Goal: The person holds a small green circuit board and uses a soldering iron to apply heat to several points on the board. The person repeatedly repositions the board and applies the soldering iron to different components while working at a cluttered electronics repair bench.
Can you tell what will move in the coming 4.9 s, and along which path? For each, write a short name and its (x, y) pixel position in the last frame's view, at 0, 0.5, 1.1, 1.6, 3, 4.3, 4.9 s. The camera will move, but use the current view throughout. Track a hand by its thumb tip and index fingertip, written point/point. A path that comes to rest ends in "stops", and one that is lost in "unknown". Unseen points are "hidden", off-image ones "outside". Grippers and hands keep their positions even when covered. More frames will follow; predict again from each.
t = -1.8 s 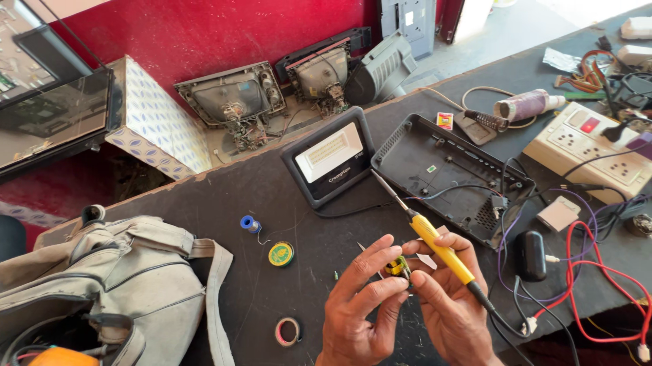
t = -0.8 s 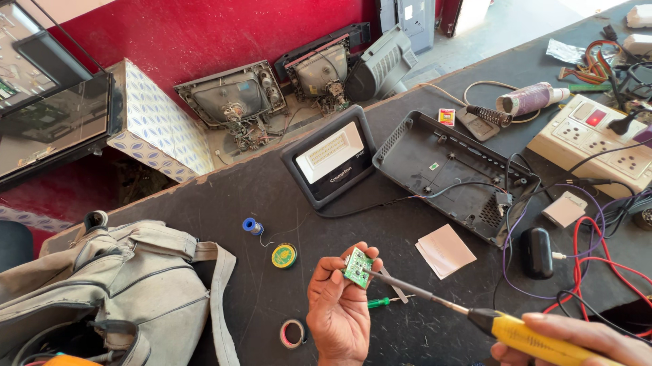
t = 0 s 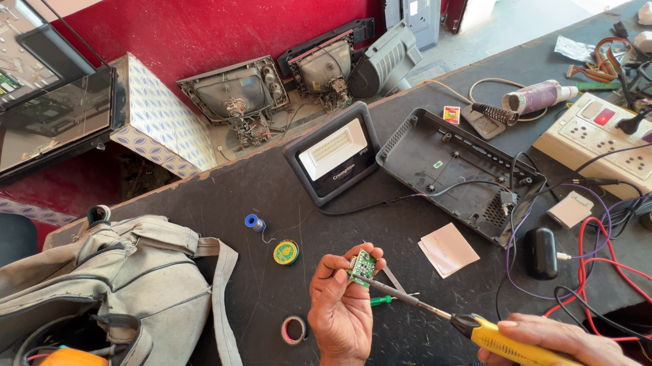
yellow-handled soldering iron: (493, 339) (496, 328) (494, 326) (490, 331) (469, 297) (476, 295) (491, 289)
left hand: (339, 271)/(347, 264) (341, 269)/(346, 263) (339, 266)/(346, 263) (339, 265)/(346, 261) (340, 263)/(345, 255) (342, 263)/(347, 252) (346, 262)/(353, 252)
right hand: outside/(515, 325) (557, 338)/(516, 316) (557, 336)/(513, 317) (553, 346)/(514, 320) (514, 303)/(469, 287) (526, 304)/(477, 285) (546, 297)/(494, 278)

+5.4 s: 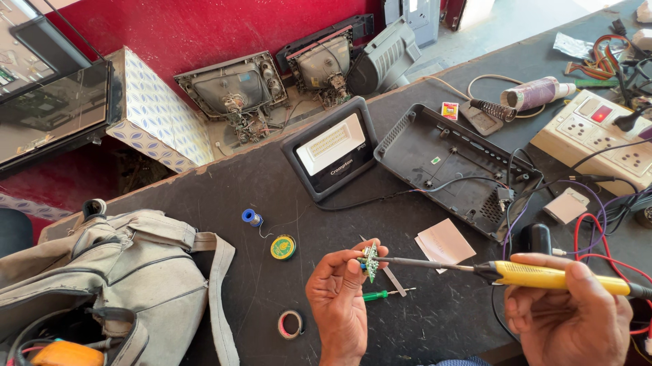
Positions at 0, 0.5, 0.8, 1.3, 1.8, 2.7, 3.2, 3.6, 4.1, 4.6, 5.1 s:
yellow-handled soldering iron: (515, 273) (513, 273) (516, 275) (517, 278) (514, 276) (521, 277) (517, 275) (509, 283) (510, 285) (510, 284) (504, 292)
left hand: (355, 261)/(361, 254) (356, 261)/(363, 253) (359, 260)/(364, 253) (362, 259)/(369, 251) (361, 256)/(368, 251) (365, 256)/(373, 248) (363, 256)/(371, 248) (358, 255)/(368, 247) (357, 258)/(367, 248) stops
right hand: (587, 269)/(523, 264) (583, 269)/(523, 263) (587, 273)/(527, 260) (587, 280)/(533, 265) (583, 276)/(529, 261) (592, 276)/(533, 262) (587, 272)/(530, 259) (570, 283)/(519, 266) (573, 287)/(521, 270) (575, 286)/(522, 269) (561, 291)/(517, 280)

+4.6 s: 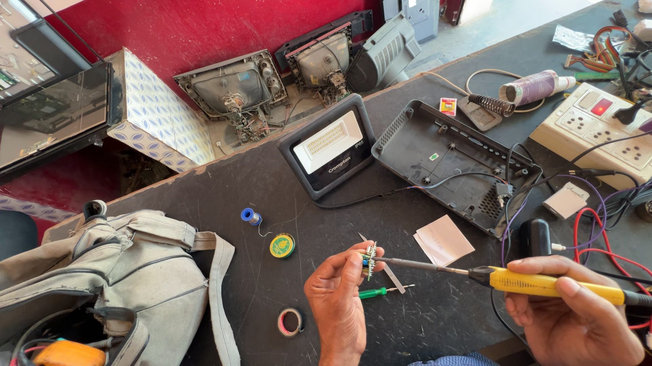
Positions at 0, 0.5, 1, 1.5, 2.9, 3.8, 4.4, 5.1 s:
small green circuit board: (370, 260) (370, 255) (370, 256) (375, 263) (388, 274) stops
yellow-handled soldering iron: (508, 281) (502, 288) (494, 278) (489, 260) (501, 256) stops
left hand: (355, 255)/(365, 248) (345, 251)/(360, 249) (345, 250)/(361, 250) (351, 252)/(367, 253) (364, 256)/(382, 259) stops
right hand: (573, 282)/(520, 265) (559, 287)/(515, 276) (544, 274)/(503, 268) (529, 249)/(492, 253) (536, 241)/(502, 245) (538, 238)/(505, 242) (538, 239)/(504, 243) (532, 239)/(498, 245)

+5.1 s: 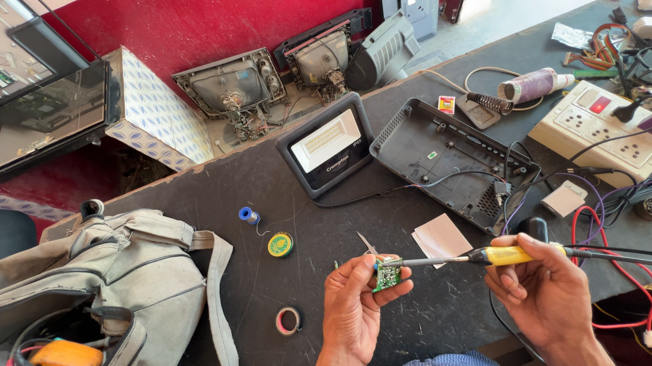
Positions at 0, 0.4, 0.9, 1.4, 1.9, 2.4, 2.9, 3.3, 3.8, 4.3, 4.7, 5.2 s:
small green circuit board: (387, 274) (386, 273) (386, 272) (386, 271) (379, 263) (375, 263) (371, 259) (371, 261) (369, 262) (368, 264) (350, 284) (348, 281)
yellow-handled soldering iron: (497, 255) (497, 256) (502, 255) (500, 256) (519, 272) (509, 274) (502, 296) (497, 301) (493, 304) (490, 304) (507, 274) (545, 104)
left hand: (366, 255)/(385, 259) (366, 254)/(383, 260) (366, 253)/(381, 260) (366, 253)/(381, 258) (361, 250)/(375, 255) (359, 250)/(372, 254) (361, 251)/(369, 249) (360, 253)/(369, 249) (356, 253)/(367, 250) (348, 249)/(360, 250) (328, 270)/(340, 271) (325, 269)/(335, 269)
right hand: (530, 237)/(496, 244) (529, 240)/(495, 246) (535, 238)/(501, 244) (535, 239)/(503, 244) (577, 261)/(528, 262) (569, 267)/(521, 266) (561, 294)/(529, 283) (547, 296)/(522, 287) (542, 295)/(519, 286) (539, 296)/(516, 289) (561, 276)/(532, 270) (566, 110)/(548, 113)

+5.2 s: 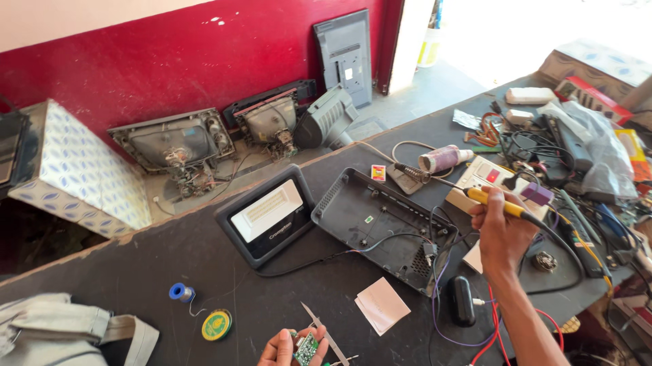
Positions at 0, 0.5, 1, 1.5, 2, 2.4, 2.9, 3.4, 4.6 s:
small green circuit board: (306, 349) (317, 349) (307, 364) outside outside outside outside outside outside
yellow-handled soldering iron: (479, 195) (450, 188) (414, 223) stops
tiny green capacitor: hidden hidden hidden hidden (317, 364) outside outside hidden (329, 308)
left hand: (282, 336)/(292, 336) (293, 331)/(307, 331) (287, 344)/(303, 343) (296, 351)/(310, 353) (291, 361)/outside outside outside outside outside/(263, 349)
right hand: (496, 190)/(482, 190) (468, 188)/(453, 187) (315, 338)/(293, 338) (319, 357)/(299, 360) outside/(314, 365) outside outside/(318, 365) (339, 335)/(337, 325) outside/(310, 356)

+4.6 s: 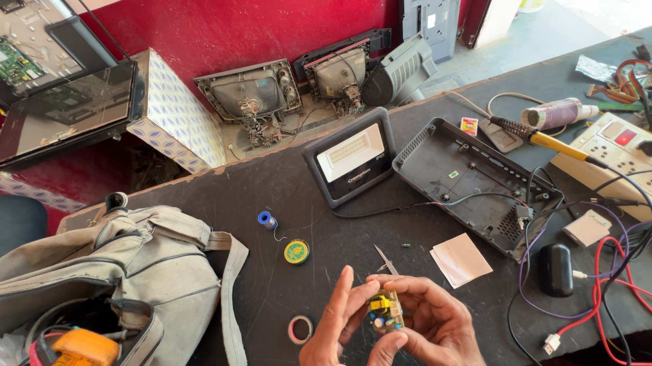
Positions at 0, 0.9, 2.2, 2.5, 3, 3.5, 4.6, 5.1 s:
left hand: (394, 330)/(346, 271) (379, 327)/(344, 276) (391, 337)/(369, 310) (391, 341)/(370, 312) (379, 355)/(365, 322) (382, 355)/(369, 325) (369, 346)/(345, 316) (376, 332)/(350, 302)
right hand: (395, 328)/(389, 284) (391, 332)/(388, 287) (397, 333)/(388, 296) (397, 332)/(392, 296) (409, 331)/(397, 315) (400, 332)/(393, 321) (396, 330)/(386, 322) (392, 325)/(383, 314)

